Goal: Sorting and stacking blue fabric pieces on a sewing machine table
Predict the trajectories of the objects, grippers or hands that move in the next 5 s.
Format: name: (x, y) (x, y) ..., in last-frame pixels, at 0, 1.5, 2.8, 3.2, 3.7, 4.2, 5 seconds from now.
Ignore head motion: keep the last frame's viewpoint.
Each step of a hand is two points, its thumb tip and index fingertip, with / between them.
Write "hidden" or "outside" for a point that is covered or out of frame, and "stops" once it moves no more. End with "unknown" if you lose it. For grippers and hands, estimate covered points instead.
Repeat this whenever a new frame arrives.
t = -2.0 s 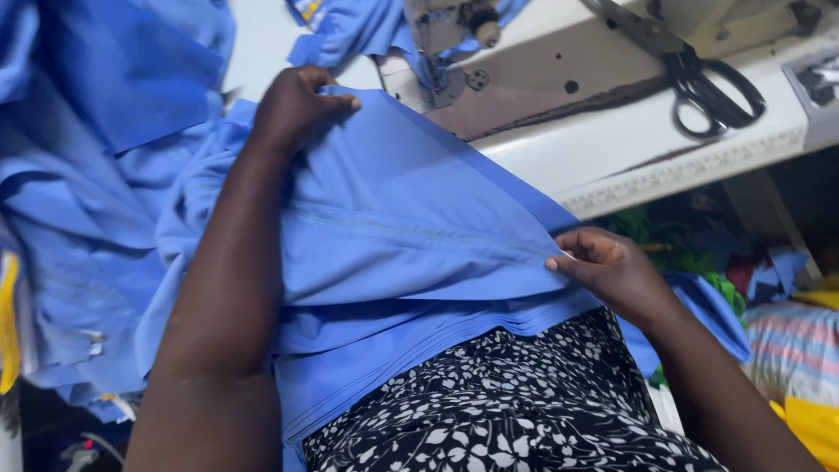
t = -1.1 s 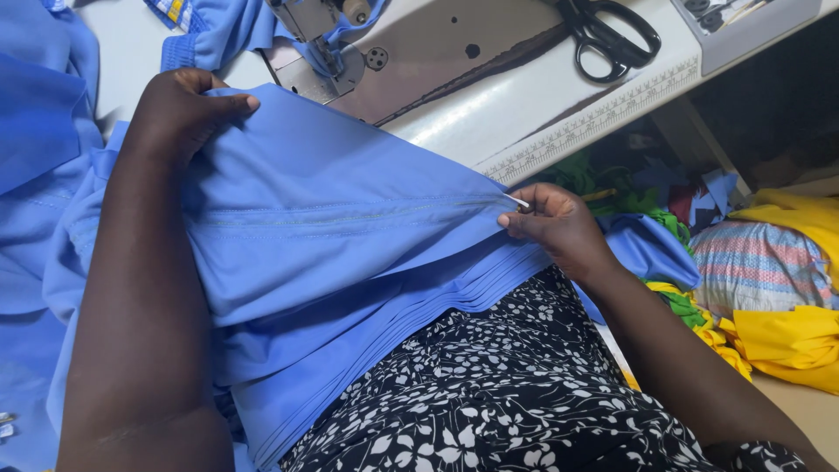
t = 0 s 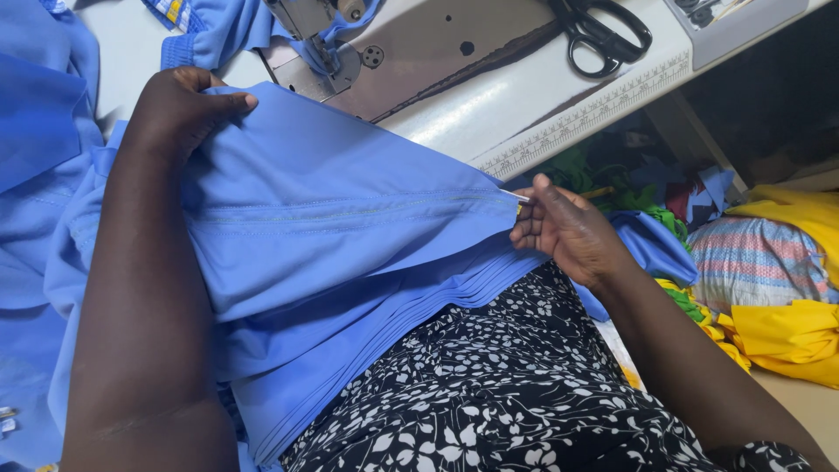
light blue sleeve piece with striped trim: (315, 210) (272, 229) (221, 244) (211, 240) (192, 240) (204, 208) (197, 189)
darker blue fabric panel: (354, 295) (316, 337) (294, 347) (282, 348) (268, 348) (163, 341) (380, 243)
left hand: (256, 103)/(220, 109) (228, 118)/(205, 123) (350, 167)/(320, 121) (348, 168)/(315, 103) (343, 176)/(324, 106) (346, 211)/(310, 157) (336, 313)/(345, 257)
right hand: (540, 179)/(516, 199) (482, 227)/(493, 237) (475, 266)/(469, 272) outside outside (488, 213)/(489, 215) (446, 288)/(421, 252)

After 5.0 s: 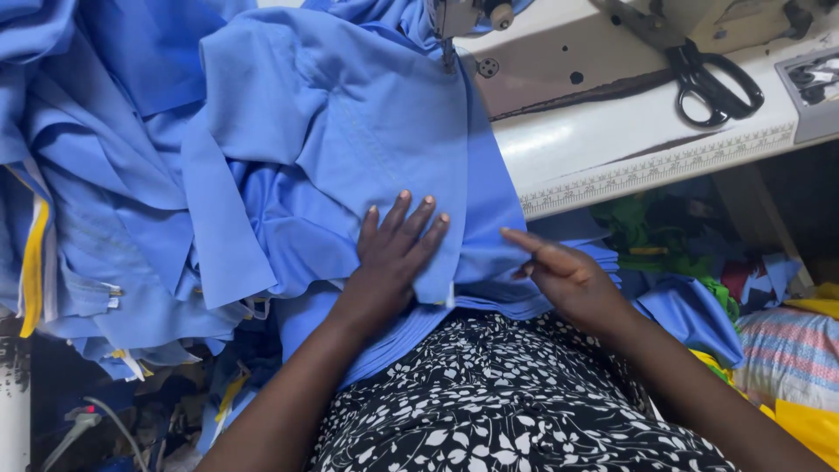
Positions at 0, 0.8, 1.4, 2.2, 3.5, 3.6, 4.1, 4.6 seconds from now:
light blue sleeve piece with striped trim: (347, 131) (338, 114) (345, 127) (361, 119) (350, 92) (350, 91) (322, 86) (317, 84)
darker blue fabric panel: (478, 216) (449, 229) (457, 225) (301, 222) (322, 200) (322, 198) (312, 182) (306, 179)
left hand: (418, 270)/(448, 218) (385, 229)/(387, 228) (445, 259)/(432, 216) (474, 232)/(499, 209) (486, 184)/(488, 171) (486, 186)/(490, 171) (457, 136)/(463, 135) (462, 106)/(466, 101)
right hand: (528, 270)/(515, 231) (511, 242)/(485, 200) (476, 288)/(468, 273) (510, 267)/(501, 249) (488, 199)/(486, 186) (488, 198)/(486, 185) (466, 145)/(471, 139) (468, 140)/(475, 140)

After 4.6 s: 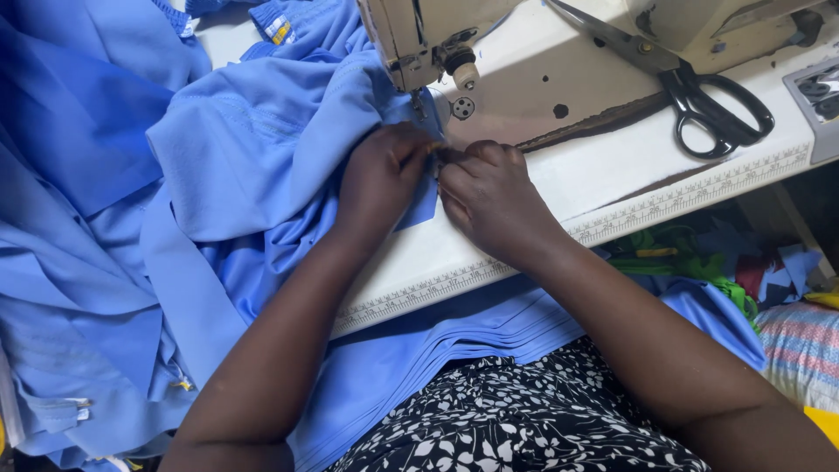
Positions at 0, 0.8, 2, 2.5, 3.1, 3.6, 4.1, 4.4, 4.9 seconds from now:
light blue sleeve piece with striped trim: (269, 151) (267, 149) (252, 137) (252, 143) (306, 165) (364, 243) (290, 238) (260, 237) (250, 240)
darker blue fabric panel: (269, 256) (262, 255) (228, 249) (226, 267) (372, 227) (464, 245) (445, 269) (430, 282) (431, 270)
left hand: (433, 151)/(438, 145) (436, 179)/(439, 151) (418, 142)/(425, 115) (418, 138)/(424, 127) (340, 179)/(303, 186) (404, 312)/(405, 230) (169, 157)/(148, 144) (379, 205)/(347, 155) outside
right hand: (442, 192)/(451, 189) (470, 153)/(447, 152) (798, 23)/(786, 44) (801, 16)/outside (764, 57)/(801, 28) (451, 315)/(442, 318) (522, 342)/(536, 350) (513, 311)/(504, 318) (539, 301)/(551, 308)

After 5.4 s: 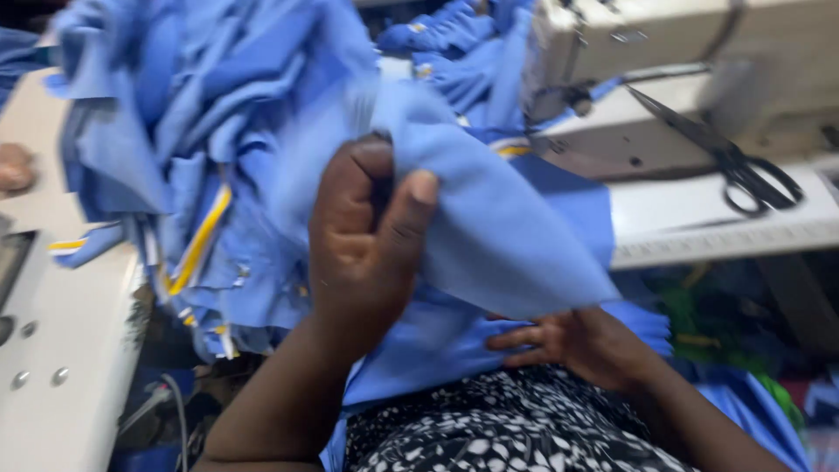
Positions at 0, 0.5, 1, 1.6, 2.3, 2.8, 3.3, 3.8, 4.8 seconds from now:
darker blue fabric panel: (570, 216) (570, 216) (570, 216) (570, 216) (570, 216) (570, 216) (632, 132) (521, 119) (521, 100)
light blue sleeve piece with striped trim: (459, 210) (492, 319) (513, 331) (585, 260) (559, 288) (566, 281) (562, 320) (501, 289) (508, 277)
left hand: (420, 181)/(413, 181) (403, 305)/(417, 325) (562, 280)/(590, 219) (634, 104)/(616, 103) (603, 191)/(587, 183) (610, 191)/(591, 185) (609, 216)/(609, 208) (546, 192)/(536, 166) (545, 189)/(543, 159)
right hand: (571, 292)/(495, 304) (612, 242)/(605, 246) (618, 273)/(620, 267) (616, 333)/(556, 277) (611, 273)/(614, 268) (630, 278)/(622, 241) (615, 289)/(606, 251) (621, 207)/(617, 195) (801, 122)/(802, 126)

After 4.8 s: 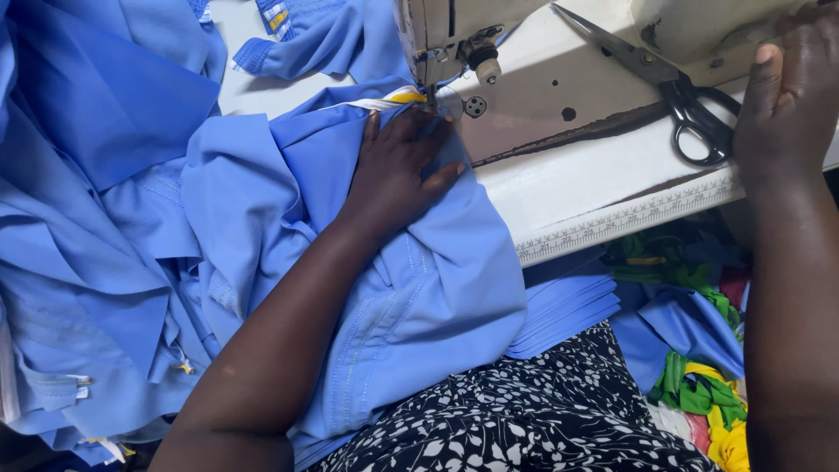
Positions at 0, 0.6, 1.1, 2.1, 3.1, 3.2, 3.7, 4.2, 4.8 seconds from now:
darker blue fabric panel: (321, 157) (315, 153) (320, 154) (417, 269) (313, 164) (314, 160) (316, 147) (304, 127) (305, 121)
light blue sleeve piece with striped trim: (433, 288) (427, 288) (387, 269) (348, 254) (364, 269) (368, 266) (365, 248) (346, 222) (366, 193)
left hand: (459, 171)/(452, 126) (456, 180)/(451, 125) (519, 373)/(542, 303) (345, 225)/(333, 214) (441, 299)/(462, 285) (452, 299)/(468, 286) (454, 283)/(474, 258) (432, 223)/(461, 179) (469, 217)/(458, 219)
right hand: (769, 47)/(766, 45) (785, 50)/(776, 63) (511, 295)/(493, 274) (465, 310)/(453, 269) (483, 339)/(480, 321) (492, 353)/(483, 332) (495, 345)/(488, 330) (479, 267)/(471, 253) (474, 259)/(470, 244)

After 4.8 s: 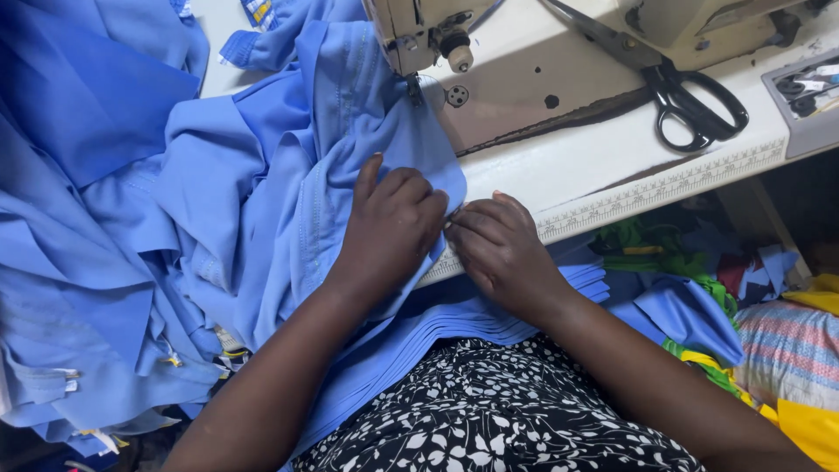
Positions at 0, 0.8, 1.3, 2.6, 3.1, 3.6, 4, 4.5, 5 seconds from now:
darker blue fabric panel: (275, 111) (272, 114) (260, 101) (237, 80) hidden hidden hidden hidden hidden
light blue sleeve piece with striped trim: (341, 184) (340, 181) (312, 155) (276, 161) (271, 156) outside outside outside outside
blue garment with elastic cuffs: (275, 29) (275, 29) (275, 29) (275, 29) (275, 29) (275, 29) (275, 29) outside outside
left hand: (446, 207)/(436, 208) (450, 217)/(456, 206) (422, 157)/(423, 155) (402, 128)/(411, 119) (346, 241)/(286, 195) (345, 74)/(321, 25) (323, 66)/(306, 21) (316, 63)/(297, 26) (337, 70)/(312, 25)
right hand: (452, 249)/(448, 234) (447, 243)/(444, 229) (425, 179)/(427, 173) (789, 22)/(789, 12) (784, 29)/(792, 10) (682, 53)/(688, 36) (462, 64)/(475, 30) (427, 61)/(434, 34) (529, 109)/(537, 72)

